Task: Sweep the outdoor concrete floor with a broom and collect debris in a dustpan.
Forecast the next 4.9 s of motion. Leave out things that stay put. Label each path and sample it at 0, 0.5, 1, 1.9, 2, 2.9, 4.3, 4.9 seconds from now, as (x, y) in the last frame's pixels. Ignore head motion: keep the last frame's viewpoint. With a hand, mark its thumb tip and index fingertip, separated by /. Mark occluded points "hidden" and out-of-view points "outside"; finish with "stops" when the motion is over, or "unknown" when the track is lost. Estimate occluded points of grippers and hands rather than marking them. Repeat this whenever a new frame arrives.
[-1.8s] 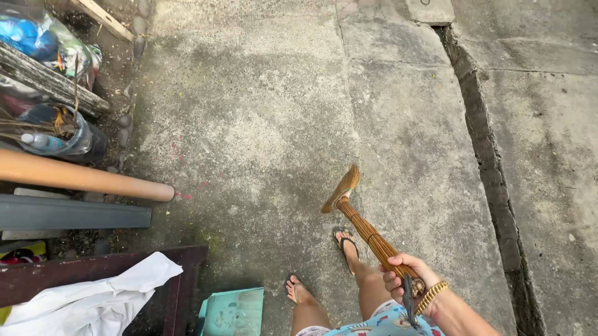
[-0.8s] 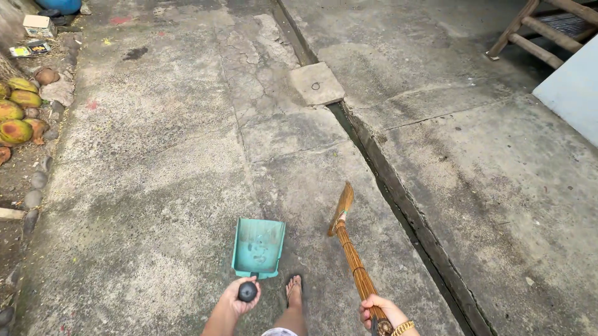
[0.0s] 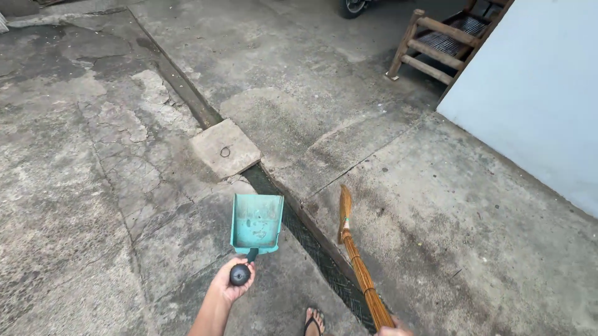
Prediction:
brown grass broom: (355, 257) (340, 169) (336, 139) (320, 73) (320, 71) (274, 13) (265, 27) (258, 30)
teal dustpan with black handle: (257, 223) (263, 153) (268, 91) (266, 50) (264, 46) (248, 21) (246, 32) (235, 25)
left hand: (246, 256)/(249, 259) (260, 169)/(261, 173) (267, 108)/(269, 112) (269, 58)/(270, 63) (265, 54)/(266, 58) (248, 25)/(248, 28) (242, 33)/(243, 35) (228, 23)/(228, 26)
right hand: (380, 325)/(376, 313) (358, 197)/(357, 197) (364, 166)/(360, 166) (340, 82)/(339, 85) (338, 78)/(337, 81) (293, 15)/(291, 17) (290, 16)/(285, 22) (272, 28)/(271, 30)

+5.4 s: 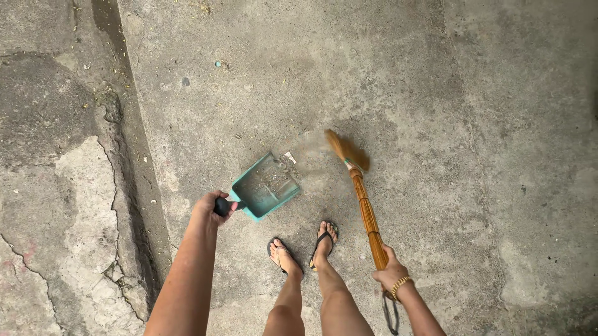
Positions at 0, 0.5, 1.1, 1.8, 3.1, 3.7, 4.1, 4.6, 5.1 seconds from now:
brown grass broom: (361, 194) (327, 220) (283, 226) (307, 217) (332, 131) (329, 172) (239, 203) (280, 219) (266, 218)
teal dustpan with black handle: (264, 187) (257, 186) (243, 190) (247, 185) (251, 157) (213, 157) (200, 180) (193, 188) (160, 190)
small silvery-white wrapper: (290, 157) hidden hidden (245, 180) (237, 154) (195, 157) (184, 179) (178, 187) (142, 191)
left hand: (226, 192)/(227, 195) (214, 193)/(216, 196) (210, 195)/(212, 198) (204, 191)/(205, 195) (212, 175)/(212, 177) (153, 179)/(158, 183) (153, 192)/(156, 195) (155, 198)/(158, 201) (91, 207)/(89, 204)
right hand: (376, 278)/(385, 246) (376, 322)/(378, 281) (323, 309)/(327, 274) (353, 298)/(355, 262) (332, 196)/(342, 174) (317, 237)/(339, 222) (232, 276)/(248, 250) (265, 289)/(284, 263) (272, 305)/(291, 277)

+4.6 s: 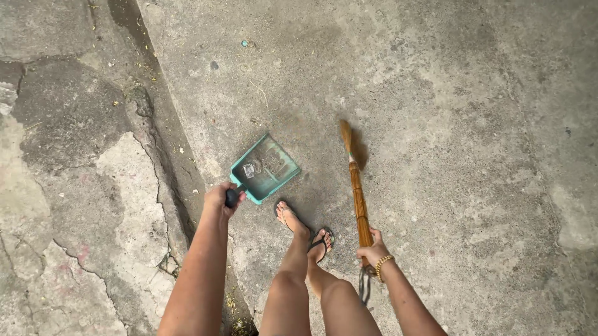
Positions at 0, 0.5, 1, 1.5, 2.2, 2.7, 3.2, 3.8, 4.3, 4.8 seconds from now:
brown grass broom: (357, 187) (343, 187) (227, 198) (318, 134) (243, 155) (202, 147) (221, 133) (297, 90) (313, 28) (308, 28)
teal dustpan with black handle: (264, 169) (239, 172) (182, 170) (168, 148) (178, 131) (158, 125) (155, 124) (167, 82) (203, 35) (204, 33)
small silvery-white wrapper: (249, 170) (223, 175) (167, 168) (152, 146) (162, 129) (146, 121) (139, 122) (150, 80) (187, 34) (188, 30)
left hand: (231, 183)/(233, 186) (179, 194)/(175, 192) (151, 187)/(148, 181) (121, 168)/(121, 164) (132, 145)/(129, 143) (134, 143)/(128, 141) (130, 147)/(127, 144) (131, 101)/(130, 98) (154, 51)/(151, 54) (165, 43)/(161, 44)
right hand: (357, 256)/(368, 230) (371, 269)/(380, 241) (230, 273)/(248, 247) (311, 198)/(335, 182) (279, 233)/(286, 202) (219, 216)/(233, 191) (218, 201)/(238, 180) (301, 156)/(323, 135) (299, 85)/(316, 72) (331, 88)/(343, 69)

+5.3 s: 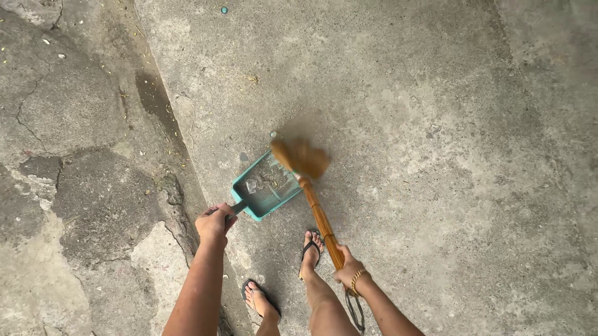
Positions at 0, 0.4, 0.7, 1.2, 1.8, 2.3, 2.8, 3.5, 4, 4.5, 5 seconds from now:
brown grass broom: (311, 198) (353, 188) (297, 213) (392, 133) (281, 199) (283, 191) (334, 201) (284, 188) (227, 165) (339, 111) (255, 102)
teal dustpan with black handle: (266, 185) (263, 181) (256, 182) (246, 178) (232, 177) (227, 171) (204, 177) (174, 173) (152, 151) (170, 126) (172, 105)
small teal bottle cap: (274, 134) (274, 134) (274, 134) (274, 134) (258, 147) (244, 157) hidden hidden hidden hidden hidden
small silvery-white wrapper: (251, 187) (248, 183) (245, 181) (230, 179) (221, 174) (212, 171) (189, 177) (158, 171) (137, 151) (154, 125) (156, 107)
left hand: (231, 208)/(225, 206) (235, 206)/(229, 203) (242, 207)/(229, 199) (189, 209)/(180, 199) (197, 191)/(188, 182) (194, 188)/(185, 183) (158, 192)/(155, 186) (121, 179)/(121, 175) (104, 163)/(101, 158) (104, 140)/(101, 136) (118, 120)/(112, 119)
right hand: (339, 277)/(342, 244) (373, 275)/(381, 242) (337, 290)/(339, 257) (404, 201)/(417, 175) (329, 269)/(327, 235) (292, 261)/(301, 233) (316, 266)/(342, 250) (289, 270)/(314, 241) (228, 240)/(243, 213) (347, 190)/(368, 163) (269, 174)/(278, 148)

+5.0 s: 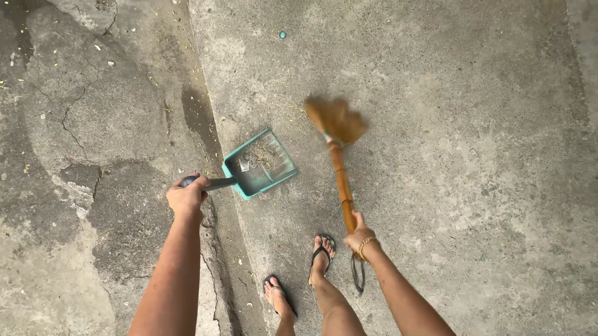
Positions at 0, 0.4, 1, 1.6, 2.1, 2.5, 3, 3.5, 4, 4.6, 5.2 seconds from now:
brown grass broom: (338, 161) (374, 185) (337, 209) (357, 191) (349, 126) (265, 124) (347, 99) (296, 100) (425, 22) (290, 71) (276, 65)
teal dustpan with black handle: (260, 163) (263, 166) (275, 164) (266, 150) (229, 141) (192, 118) (200, 105) (230, 75) (244, 76) (236, 56) (232, 48)
small teal bottle cap: (282, 35) (282, 35) (282, 35) (282, 35) (282, 35) (282, 35) (282, 35) (282, 35) (282, 35) (267, 53) (252, 71)
small silvery-white wrapper: (244, 164) (248, 168) (261, 163) (251, 147) (212, 140) (176, 122) (184, 110) (216, 80) (229, 79) (224, 61) (221, 50)
left hand: (207, 179)/(199, 175) (220, 173)/(208, 171) (227, 174)/(217, 169) (213, 165)/(206, 157) (153, 158)/(150, 151) (137, 144)/(132, 140) (145, 126)/(140, 124) (171, 103)/(165, 102) (178, 98)/(171, 98) (171, 81)/(165, 81) (189, 71)/(183, 78)
right hand: (350, 242)/(358, 212) (413, 283)/(416, 244) (391, 305)/(390, 264) (345, 260)/(360, 240) (362, 208)/(381, 178) (269, 192)/(283, 165) (359, 167)/(379, 145) (309, 169)/(318, 146) (432, 85)/(448, 67) (331, 120)/(331, 100) (305, 114)/(309, 97)

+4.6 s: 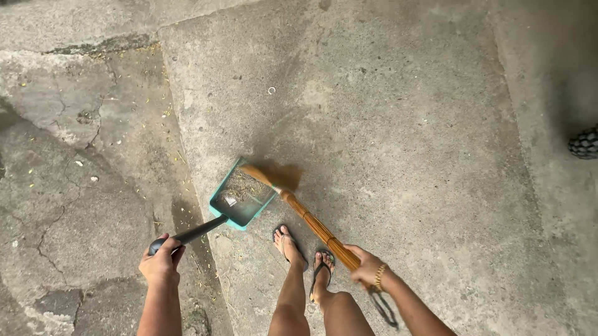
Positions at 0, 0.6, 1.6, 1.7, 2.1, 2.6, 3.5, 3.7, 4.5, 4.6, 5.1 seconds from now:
brown grass broom: (302, 211) (286, 201) (285, 152) (295, 160) (289, 114) (324, 85) (257, 66) (258, 47) (151, 5) (157, 38) (219, 25)
teal dustpan with black handle: (242, 194) (238, 184) (228, 158) (228, 161) (225, 161) (217, 142) (201, 135) (198, 142) (185, 177) (187, 180) (193, 172)
small teal bottle cap: (262, 160) (249, 175) (237, 159) (237, 160) (237, 161) (231, 143) (206, 141) (207, 147) (199, 178) (199, 182) (209, 171)
small silvery-white wrapper: (230, 201) (225, 187) (216, 166) (216, 169) (211, 168) (204, 152) (199, 149) (196, 156) (184, 192) (186, 195) (186, 187)
small white plastic ring: (271, 91) (271, 91) (223, 137) (218, 143) (225, 157) (218, 139) (194, 145) (192, 149) (178, 182) (180, 185) (189, 172)
left hand: (175, 240)/(167, 237) (193, 220)/(185, 223) (187, 208)/(188, 211) (188, 207)/(187, 210) (188, 204)/(187, 205) (175, 205)/(176, 207) (183, 221)/(189, 224) (186, 232)/(190, 234) (192, 274)/(196, 275) (194, 276)/(197, 277) (177, 273)/(184, 273)
right hand: (354, 279)/(348, 244) (325, 269)/(323, 236) (353, 196)/(336, 172) (372, 189)/(351, 165) (328, 174)/(324, 147) (392, 147)/(392, 115) (322, 106)/(308, 80) (347, 65)/(322, 40) (227, 35)/(208, 11) (225, 67)/(204, 48) (298, 29)/(273, 11)

